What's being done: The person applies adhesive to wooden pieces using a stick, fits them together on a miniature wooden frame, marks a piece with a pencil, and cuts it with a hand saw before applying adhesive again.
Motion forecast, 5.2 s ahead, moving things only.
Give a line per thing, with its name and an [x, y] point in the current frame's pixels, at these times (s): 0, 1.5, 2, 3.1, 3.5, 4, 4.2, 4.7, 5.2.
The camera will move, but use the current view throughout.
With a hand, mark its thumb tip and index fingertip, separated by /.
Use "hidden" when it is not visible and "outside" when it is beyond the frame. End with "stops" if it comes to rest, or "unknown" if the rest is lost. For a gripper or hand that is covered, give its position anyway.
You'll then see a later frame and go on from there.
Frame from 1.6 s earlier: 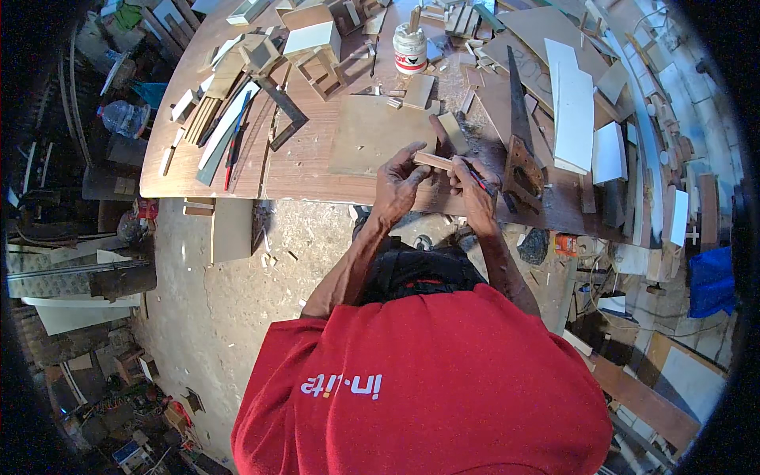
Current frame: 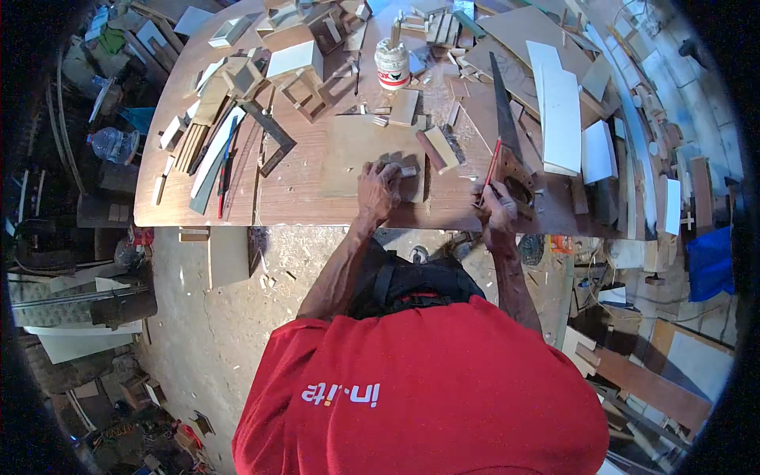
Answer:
red pencil: [492, 166] [453, 140] [432, 170] [420, 181] stops
longer pale wooden piece: hidden [419, 139] [408, 183] [402, 184] stops
left hand: [397, 179]/[398, 169] [412, 150]/[401, 131] [404, 154]/[396, 148] [388, 186]/[394, 170] [388, 189]/[397, 170] [386, 192]/[400, 171] [387, 194]/[399, 172] [394, 199]/[400, 173] [395, 201]/[401, 173]
right hand: [490, 185]/[486, 180] [433, 164]/[438, 172] [418, 196]/[418, 203] [411, 196]/[408, 211] stops

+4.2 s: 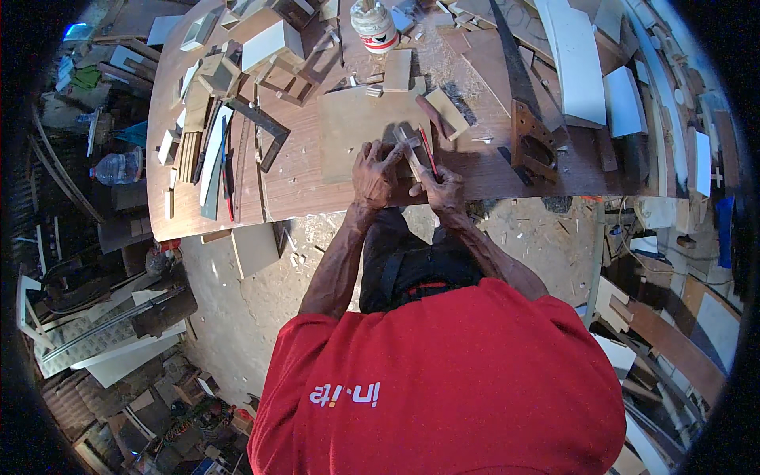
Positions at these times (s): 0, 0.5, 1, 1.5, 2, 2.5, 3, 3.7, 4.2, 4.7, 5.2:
red pencil: [427, 152] [429, 151] [429, 152] [429, 152] [428, 152] [428, 151] [434, 148] [432, 152] [436, 149] [429, 153] [444, 137]
left hand: [396, 168]/[406, 144] [404, 173]/[407, 145] [406, 175]/[408, 145] [408, 177]/[409, 145] [407, 174]/[407, 144] stops
right hand: [422, 166]/[418, 181] [421, 168]/[419, 180] [421, 168]/[418, 180] [422, 167]/[420, 184] [421, 169]/[421, 182] [420, 169]/[421, 182] [437, 166]/[446, 170] [431, 172]/[438, 174] [437, 172]/[442, 173] [442, 167]/[437, 154] [450, 161]/[451, 151]

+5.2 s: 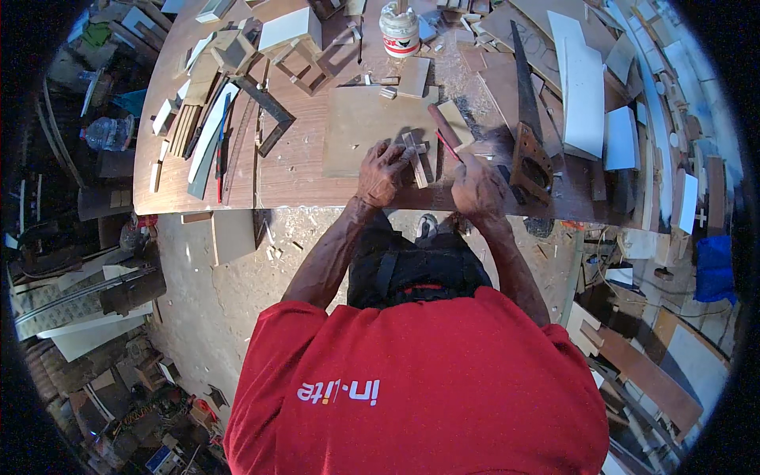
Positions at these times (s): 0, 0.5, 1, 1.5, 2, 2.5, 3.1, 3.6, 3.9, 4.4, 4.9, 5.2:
red pencil: [450, 147] [442, 150] [480, 132] [461, 120] [403, 123] [323, 134] [300, 126] stops
hand saw with wooden handle: [527, 118] [527, 118] [527, 118] [527, 118] [527, 118] [527, 118] [527, 118] [527, 118] [527, 118] [531, 117] [551, 125] [506, 192]
short thin wooden strip: [414, 150] [410, 149] [411, 149] [399, 151] [406, 150] [360, 179] [385, 149] [399, 153] [409, 143] [407, 141] [423, 134] [423, 138]
longer pale wooden piece: [416, 160] [432, 146] [485, 130] stops
sanding block with reddish-brown side: [451, 125] [451, 125] [451, 125] [451, 125] [451, 125] [451, 125] [447, 117] [485, 65] [547, 90] [549, 98] stops
left hand: [406, 174]/[412, 154] [400, 161]/[397, 137] [399, 159]/[393, 133] [391, 160]/[373, 128] [399, 162]/[396, 143] [357, 192]/[354, 176] [377, 166]/[378, 149] [390, 165]/[392, 150] [401, 162]/[402, 142] [400, 153]/[398, 134] [409, 151]/[414, 130] [412, 152]/[415, 123]
right hand: [451, 172]/[454, 162] [435, 165]/[448, 162] [480, 141]/[494, 143] [467, 136]/[471, 135] [421, 130]/[421, 125] [348, 123]/[344, 121] [438, 127]/[457, 113] [486, 77]/[505, 73] [544, 89]/[563, 93] [511, 188]/[524, 165] [532, 170]/[541, 177] [502, 266]/[497, 275]

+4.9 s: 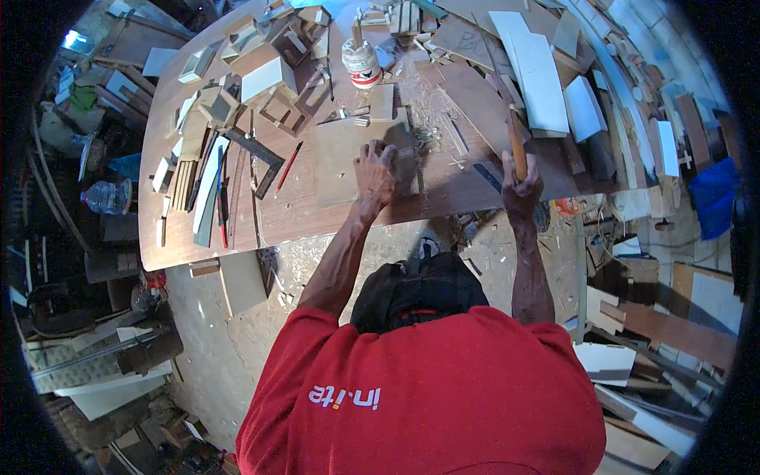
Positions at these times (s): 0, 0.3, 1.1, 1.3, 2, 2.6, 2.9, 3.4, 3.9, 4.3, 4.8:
hand saw with wooden handle: [511, 113] [481, 182] [435, 223] [433, 227] [430, 229] [426, 229] [427, 229] [425, 226] [428, 228] [428, 227] [426, 221]
left hand: [392, 170]/[393, 150] [395, 171]/[393, 143] [405, 160]/[411, 151] [402, 159]/[413, 149] [403, 163]/[415, 153] [405, 164]/[414, 155] [407, 164]/[416, 155] stops
right hand: [505, 159]/[516, 165] [497, 253]/[495, 264] [456, 303]/[452, 312] [456, 304]/[456, 292] [448, 306]/[455, 287] [441, 308]/[450, 291] [442, 307]/[453, 288] [441, 301]/[450, 283] [443, 303]/[453, 286] [446, 300]/[454, 281] [443, 292]/[451, 276]

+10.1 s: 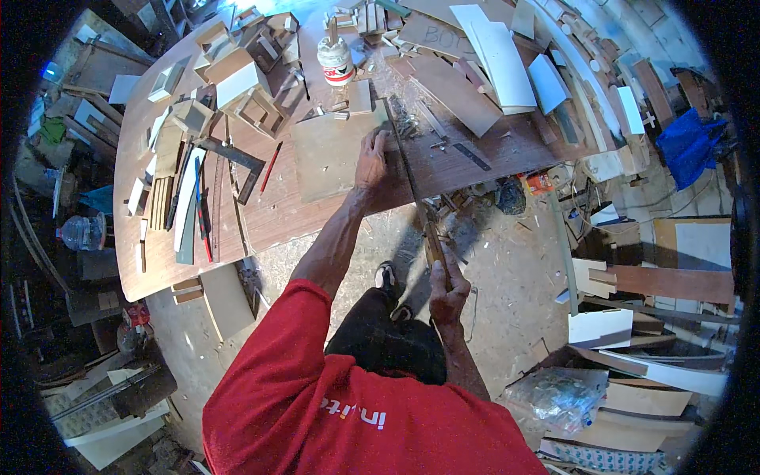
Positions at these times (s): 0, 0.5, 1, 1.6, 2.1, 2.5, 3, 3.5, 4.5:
hand saw with wooden handle: [417, 194] [418, 199] [417, 204] [419, 205] [417, 201] [417, 202] [423, 215] [422, 204] [415, 204]
right hand: [437, 264]/[445, 244] [442, 269]/[443, 250] [441, 281]/[444, 265] [443, 280]/[447, 262] [442, 276]/[443, 258] [440, 276]/[446, 257] [445, 295]/[450, 275] [445, 282]/[448, 264] [441, 282]/[446, 263]

